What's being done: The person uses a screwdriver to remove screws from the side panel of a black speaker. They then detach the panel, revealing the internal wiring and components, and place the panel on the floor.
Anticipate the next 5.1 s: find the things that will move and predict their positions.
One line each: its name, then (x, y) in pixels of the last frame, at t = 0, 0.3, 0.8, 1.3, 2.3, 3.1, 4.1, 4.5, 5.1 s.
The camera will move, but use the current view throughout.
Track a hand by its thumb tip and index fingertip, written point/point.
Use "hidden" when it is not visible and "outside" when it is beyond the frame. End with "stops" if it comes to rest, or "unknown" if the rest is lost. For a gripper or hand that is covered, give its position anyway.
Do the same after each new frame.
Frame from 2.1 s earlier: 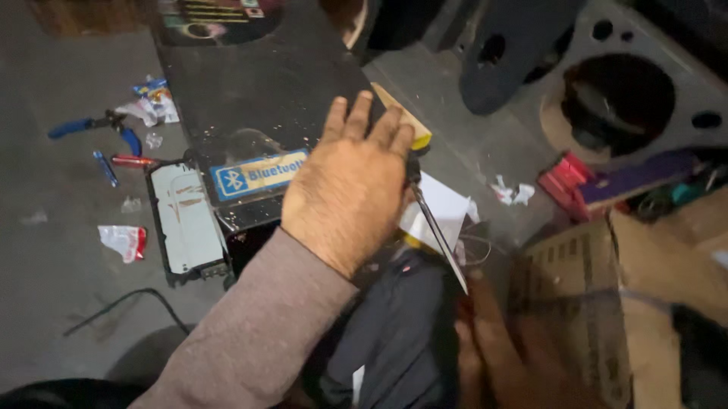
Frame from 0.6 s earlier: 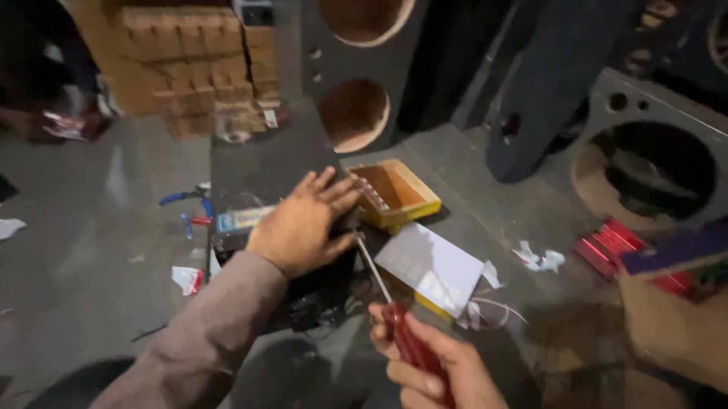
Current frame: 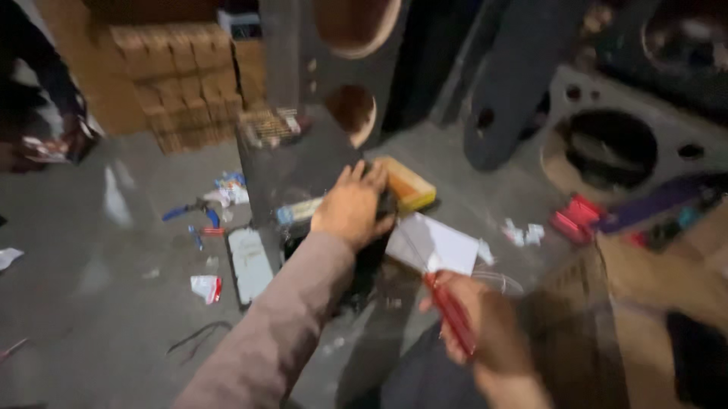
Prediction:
red-handled screwdriver: (433, 284) (421, 281) (437, 278) (412, 278) (424, 291) (427, 297) (425, 293) (422, 298) (420, 366)
left hand: (389, 222)/(380, 168) (389, 224)/(375, 171) (387, 225)/(382, 173) (375, 227)/(367, 180) (390, 227)/(382, 178) (390, 233)/(384, 186) (380, 240)/(394, 218) (381, 239)/(396, 223) (390, 238)/(396, 222)
right hand: (446, 288)/(439, 286) (445, 290)/(408, 289) (441, 293)/(440, 272) (429, 233)/(424, 226) (430, 300)/(416, 289) (434, 309)/(430, 289) (437, 312)/(433, 289) (444, 312)/(425, 296) (429, 395)/(440, 373)

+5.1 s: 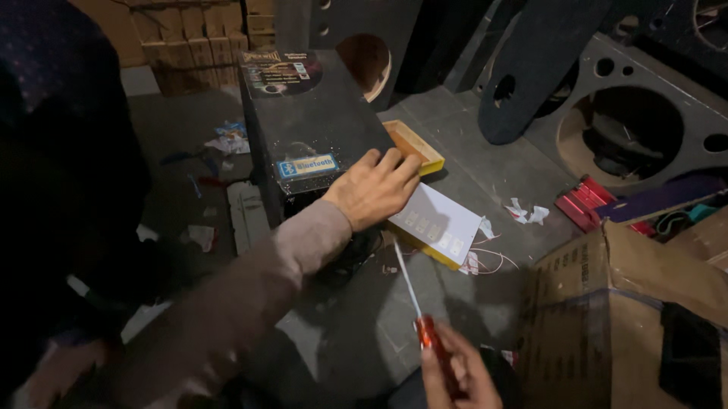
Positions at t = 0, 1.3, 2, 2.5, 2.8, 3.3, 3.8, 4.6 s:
red-handled screwdriver: (422, 323) (400, 343) (333, 289) (330, 286) (331, 283) (333, 281) (322, 282) (325, 288)
left hand: (402, 188)/(410, 171) (292, 274)/(303, 274) (295, 213)/(290, 174) (294, 212)/(293, 177) (293, 212)/(294, 182) (294, 218)/(292, 183) (295, 231)/(287, 208) (306, 220)/(319, 252)
right hand: (430, 351)/(443, 330) (403, 348)/(400, 341) (339, 306)/(328, 289) (346, 300)/(323, 293) (357, 293)/(307, 293) (354, 286)/(324, 302) (315, 300)/(338, 259) (353, 304)/(307, 308)

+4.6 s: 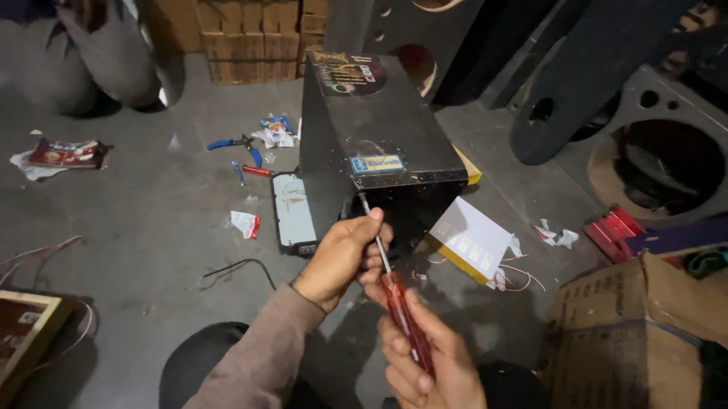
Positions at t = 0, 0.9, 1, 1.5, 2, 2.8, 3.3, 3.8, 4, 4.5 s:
left hand: (377, 213)/(384, 245) (370, 208)/(380, 235) (371, 206)/(380, 233) (367, 208)/(379, 231) (366, 209)/(380, 230) (363, 202)/(378, 224) (372, 208)/(374, 237) (375, 218)/(386, 239) (376, 218)/(387, 242) (371, 219)/(390, 233)
right hand: (418, 297)/(370, 295) (391, 299)/(385, 284) (395, 297)/(369, 294) (399, 302)/(361, 304) (413, 299)/(367, 302) (386, 321)/(390, 287) (398, 309)/(419, 272) (436, 309)/(386, 299) (425, 306)/(400, 289) (413, 305)/(379, 290)

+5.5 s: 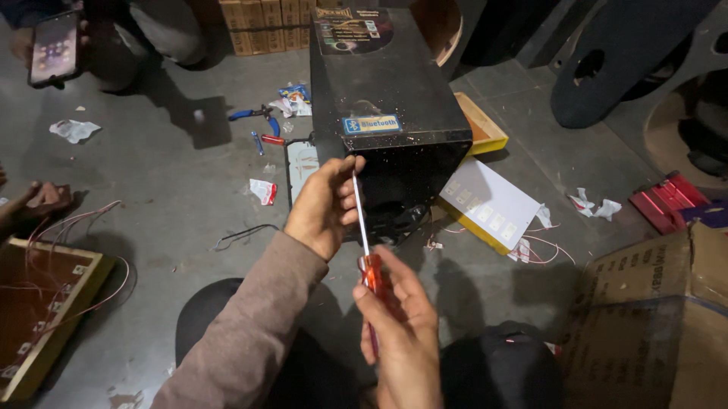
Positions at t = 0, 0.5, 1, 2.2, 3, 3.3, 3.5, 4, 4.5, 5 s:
red-handled screwdriver: (369, 260) (412, 316) (353, 305) (364, 303) (356, 286) stops
left hand: (347, 160)/(360, 167) (349, 169)/(353, 183) (317, 247)/(325, 249) (322, 239)/(333, 250) (337, 217)/(347, 220) (336, 217)/(347, 218) (337, 217)/(347, 218) (336, 217)/(346, 218) (337, 219)/(345, 220) (337, 222)/(338, 231)
right hand: (359, 291)/(378, 253) (402, 352)/(420, 307) (356, 316)/(355, 302) (372, 319)/(367, 302) (363, 301)/(357, 284) (364, 300)/(358, 283) (364, 300)/(357, 283) (366, 301)/(356, 284) (371, 303)/(355, 291) (370, 296)/(345, 285)

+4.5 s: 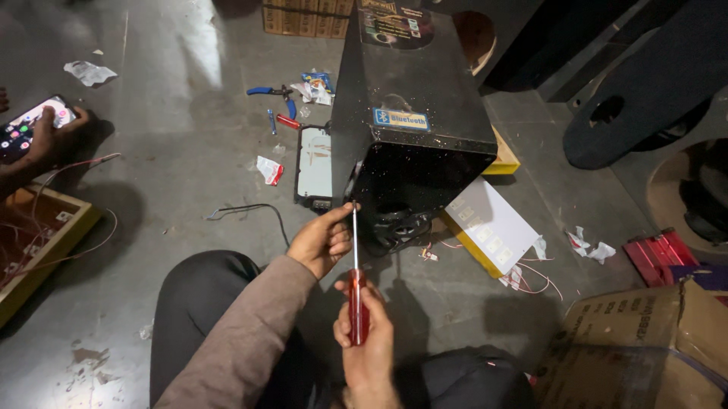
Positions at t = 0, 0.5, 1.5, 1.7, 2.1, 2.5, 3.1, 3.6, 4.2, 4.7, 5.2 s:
red-handled screwdriver: (357, 274) (357, 274) (361, 262) (357, 259) (357, 265) (358, 262) (358, 261) (360, 260) (360, 262) stops
left hand: (348, 206)/(355, 208) (347, 208)/(346, 217) (393, 87)/(356, 76) (389, 83)/(355, 75) (374, 85)/(354, 82) (341, 219)/(344, 236) (358, 227)/(360, 242) (353, 222)/(363, 237) (356, 230)/(370, 244) (357, 223)/(367, 239) (356, 228)/(359, 243)
right hand: (368, 291)/(354, 277) (369, 284)/(347, 269) (374, 272)/(349, 259) (365, 267)/(343, 258) (359, 270)/(366, 265) (357, 276)/(364, 261) (360, 285)/(342, 271) (369, 280)/(340, 272) (365, 291)/(347, 275) (381, 289)/(346, 275) (370, 293)/(366, 276)

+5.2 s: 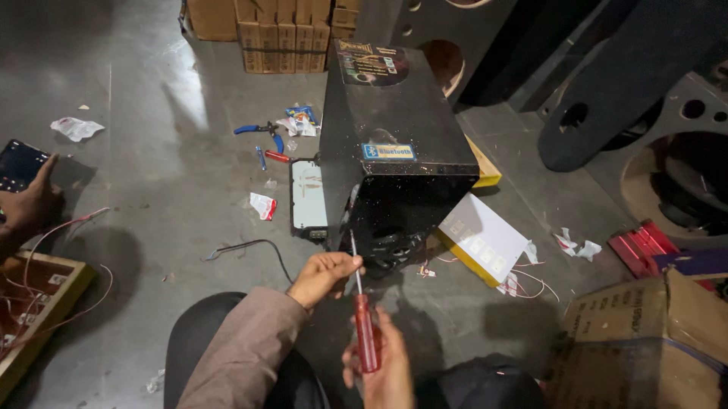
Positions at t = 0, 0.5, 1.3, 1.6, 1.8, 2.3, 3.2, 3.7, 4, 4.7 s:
red-handled screwdriver: (362, 299) (362, 301) (363, 300) (371, 300) (395, 321) (454, 285) (451, 284) (452, 279) (453, 281) (453, 275)
left hand: (356, 259)/(361, 273) (360, 262)/(366, 277) (347, 244)/(363, 251) (353, 231)/(354, 243) (359, 241)/(364, 247) (404, 235)/(417, 243) (425, 233)/(431, 230) (476, 194)/(473, 180) (473, 162)/(448, 146) (467, 151)/(440, 158)
right hand: (378, 324)/(371, 306) (373, 324)/(369, 308) (372, 314)/(355, 302) (362, 324)/(378, 297) (393, 339)/(404, 315) (455, 298)/(454, 284) (455, 297)/(449, 287) (468, 290)/(442, 286) (465, 286)/(441, 281) (472, 281)/(444, 277)

